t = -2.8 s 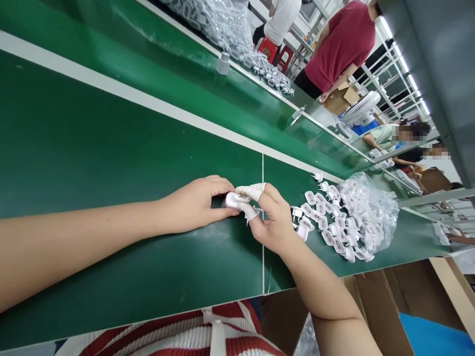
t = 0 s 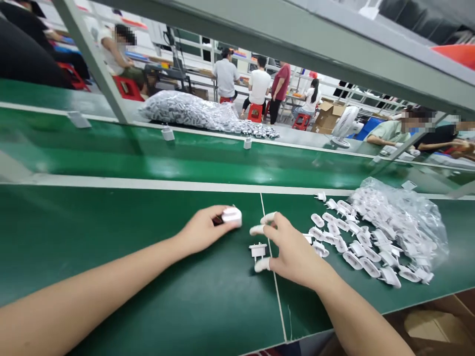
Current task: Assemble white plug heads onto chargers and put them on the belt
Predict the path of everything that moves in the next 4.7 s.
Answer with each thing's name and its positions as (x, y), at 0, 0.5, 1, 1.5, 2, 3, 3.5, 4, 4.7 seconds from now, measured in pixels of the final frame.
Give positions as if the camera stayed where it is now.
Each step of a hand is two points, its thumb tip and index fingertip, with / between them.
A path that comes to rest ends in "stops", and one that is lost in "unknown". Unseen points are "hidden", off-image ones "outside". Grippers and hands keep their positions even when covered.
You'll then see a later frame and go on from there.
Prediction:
white charger body: (232, 218) (186, 168) (169, 165) stops
white two-pin plug head: (232, 212) (187, 163) (167, 158) stops
white two-pin plug head: (258, 250) (248, 245) (240, 240) (237, 239) (241, 242) (239, 242) (245, 237) (241, 244) (239, 246)
left hand: (238, 220)/(236, 213) (197, 167)/(185, 179) (230, 227)/(235, 225) (239, 240)/(241, 238) (239, 248)/(241, 239) (237, 243)/(238, 253) (237, 243)/(236, 251) (238, 244)/(235, 254) (237, 246)/(233, 256)
right hand: (260, 261)/(251, 231) (263, 253)/(252, 248) (246, 251)/(240, 240) (242, 246)/(240, 233) (243, 243)/(242, 241) (240, 247)/(240, 240) (243, 240)/(244, 235) (234, 254)/(237, 242) (235, 256)/(236, 247)

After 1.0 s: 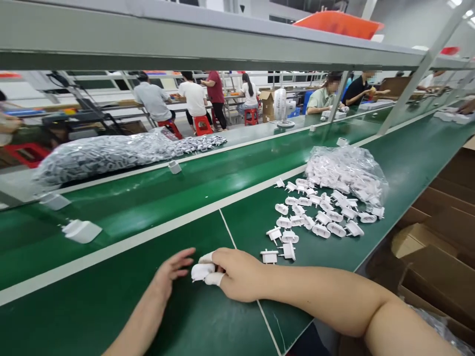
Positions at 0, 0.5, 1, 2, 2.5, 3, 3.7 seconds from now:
white two-pin plug head: (202, 271) (196, 274) (200, 275) (196, 278) (196, 271) (198, 279) (197, 282)
left hand: (178, 267)/(196, 256) (194, 276)/(204, 268) (199, 284)/(203, 270) (194, 280)/(201, 288) (191, 282)/(197, 288) (192, 282)/(198, 292) (193, 284)/(195, 295)
right hand: (213, 280)/(204, 271) (203, 278)/(201, 264) (202, 276)/(202, 272) (195, 284)/(195, 275) (193, 277)/(197, 268) (189, 297)/(195, 279) (190, 299)/(193, 285)

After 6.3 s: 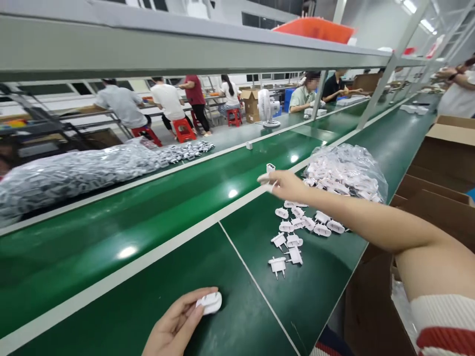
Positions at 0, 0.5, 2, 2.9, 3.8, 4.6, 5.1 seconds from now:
white two-pin plug head: hidden (203, 331) (244, 289) (160, 348) outside outside outside
white charger body: (271, 169) (271, 169) (241, 183) (208, 303) (204, 305) (200, 310) (195, 315)
right hand: (266, 186)/(260, 182) (223, 296)/(207, 287) (237, 299)/(221, 292) (217, 284)/(215, 270) (214, 289)/(204, 277) (216, 288)/(198, 288) (216, 285)/(205, 288)

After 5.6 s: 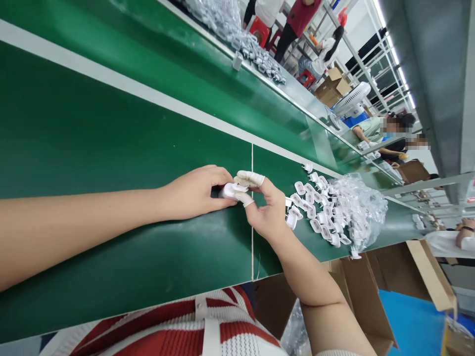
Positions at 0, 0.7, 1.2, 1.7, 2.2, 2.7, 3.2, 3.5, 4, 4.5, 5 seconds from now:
white two-pin plug head: (234, 189) (289, 159) (309, 178) (277, 193) (285, 170) (174, 52) (172, 15) stops
white charger body: (228, 193) (277, 187) (288, 204) (266, 214) (267, 187) (173, 69) (180, 40) stops
left hand: (239, 200)/(236, 196) (247, 185)/(247, 202) (250, 183)/(253, 204) (238, 184)/(237, 208) (242, 174)/(232, 178) (180, 68)/(168, 54) (222, 179)/(234, 161) (228, 204)/(241, 198) (228, 205)/(240, 202) (228, 204)/(239, 199) (228, 207)/(239, 205)
right hand: (237, 190)/(239, 174) (235, 206)/(244, 179) (240, 209)/(240, 189) (237, 215)/(228, 203) (239, 203)/(249, 174) (230, 209)/(217, 193) (227, 209)/(214, 182) (217, 221)/(195, 202) (216, 231)/(199, 208) (213, 232)/(198, 208) (213, 242)/(198, 212)

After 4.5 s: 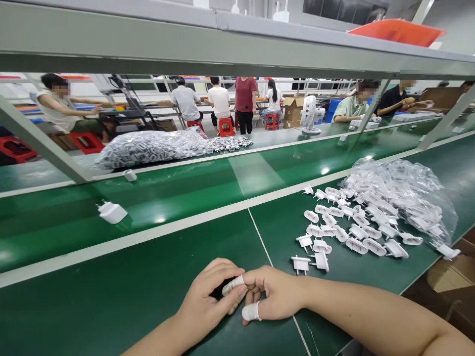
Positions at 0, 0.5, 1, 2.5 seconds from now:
left hand: (241, 283)/(246, 274) (243, 287)/(249, 280) (242, 289)/(247, 275) (244, 285)/(228, 299)
right hand: (242, 323)/(221, 303) (246, 335)/(224, 306) (243, 333)/(223, 304) (241, 349)/(223, 310)

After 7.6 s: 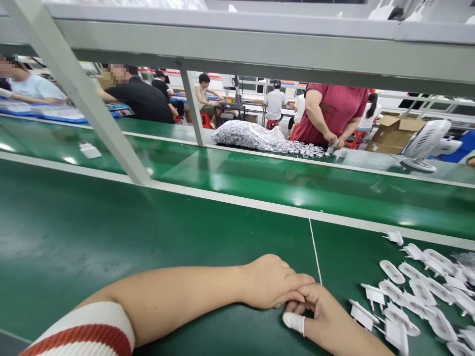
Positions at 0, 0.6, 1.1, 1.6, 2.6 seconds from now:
left hand: (303, 303)/(311, 282) (300, 302)/(315, 288) (298, 295)/(313, 285) (300, 295)/(313, 286) (296, 300)/(314, 290)
right hand: (280, 321)/(282, 313) (285, 327)/(281, 314) (285, 327)/(282, 311) (286, 326)/(280, 310) (287, 330)/(270, 300)

